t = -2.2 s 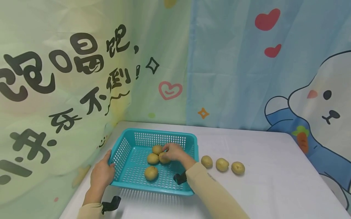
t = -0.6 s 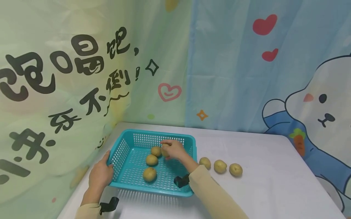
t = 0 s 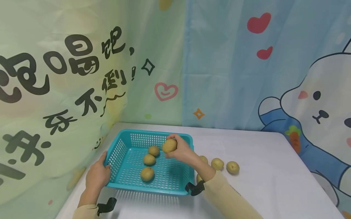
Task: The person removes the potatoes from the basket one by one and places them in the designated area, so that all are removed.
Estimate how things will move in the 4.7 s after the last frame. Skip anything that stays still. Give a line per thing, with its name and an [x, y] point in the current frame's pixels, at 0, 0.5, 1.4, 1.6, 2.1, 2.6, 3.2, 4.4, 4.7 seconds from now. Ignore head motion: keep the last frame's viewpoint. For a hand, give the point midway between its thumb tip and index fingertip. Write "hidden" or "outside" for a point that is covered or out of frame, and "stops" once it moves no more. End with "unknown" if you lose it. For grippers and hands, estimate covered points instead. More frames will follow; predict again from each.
round yellow-brown potato: [169, 146] [187, 155] [217, 177] [220, 183] stops
right hand: [171, 147] [188, 153] [218, 174] [220, 179] [220, 180] [221, 180] [230, 183] [183, 159] [173, 145]

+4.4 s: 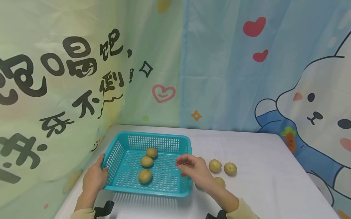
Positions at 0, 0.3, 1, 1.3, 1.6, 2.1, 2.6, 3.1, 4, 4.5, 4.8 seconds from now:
large yellow potato: [145, 176] [145, 176] [145, 176] [145, 176] [145, 176] [146, 177] [150, 180] [151, 176] [153, 174] [155, 159] [155, 159]
right hand: [182, 161] [171, 147] [160, 148] [156, 152] [151, 163] [152, 174] [155, 176] [156, 174] [156, 174] [156, 159] [157, 159]

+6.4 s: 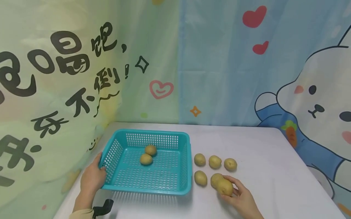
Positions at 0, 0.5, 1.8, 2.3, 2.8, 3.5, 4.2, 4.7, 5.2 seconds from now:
large yellow potato: [225, 187] [235, 188] [238, 183] stops
right hand: [224, 183] [235, 184] [241, 176] [222, 162] [194, 145] [173, 134] [159, 140] [158, 147] [157, 150]

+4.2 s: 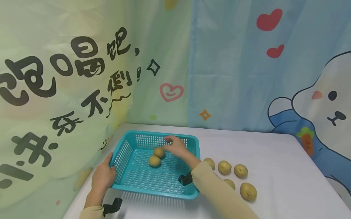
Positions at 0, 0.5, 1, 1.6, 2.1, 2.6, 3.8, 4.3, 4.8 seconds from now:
brownish oval potato: [159, 152] [159, 152] [161, 154] [165, 156] [169, 158] [170, 156] [211, 176] [219, 201] [216, 207]
right hand: [168, 142] [166, 149] [165, 153] [168, 154] [172, 158] [171, 157] [210, 172] [217, 197] [213, 203]

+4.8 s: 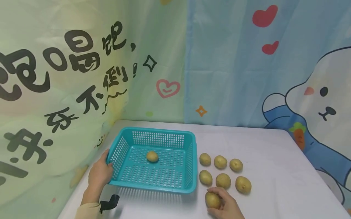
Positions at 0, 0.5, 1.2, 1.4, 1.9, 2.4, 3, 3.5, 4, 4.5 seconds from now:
right hand: [210, 197] [205, 195] [212, 194] [215, 188] [203, 168] [173, 147] [164, 142] [159, 151] [157, 157] [154, 157]

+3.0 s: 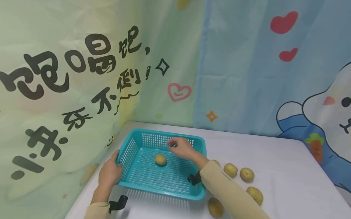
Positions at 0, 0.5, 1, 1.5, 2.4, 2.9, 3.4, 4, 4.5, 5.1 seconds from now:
small yellow oval potato: [161, 159] [161, 159] [160, 160] [159, 160] [170, 148] [183, 157] [209, 171] [233, 209] [243, 218] [245, 215]
right hand: [173, 145] [168, 154] [165, 160] [162, 160] [172, 148] [184, 156] [209, 167] [233, 204] [241, 214] [244, 210]

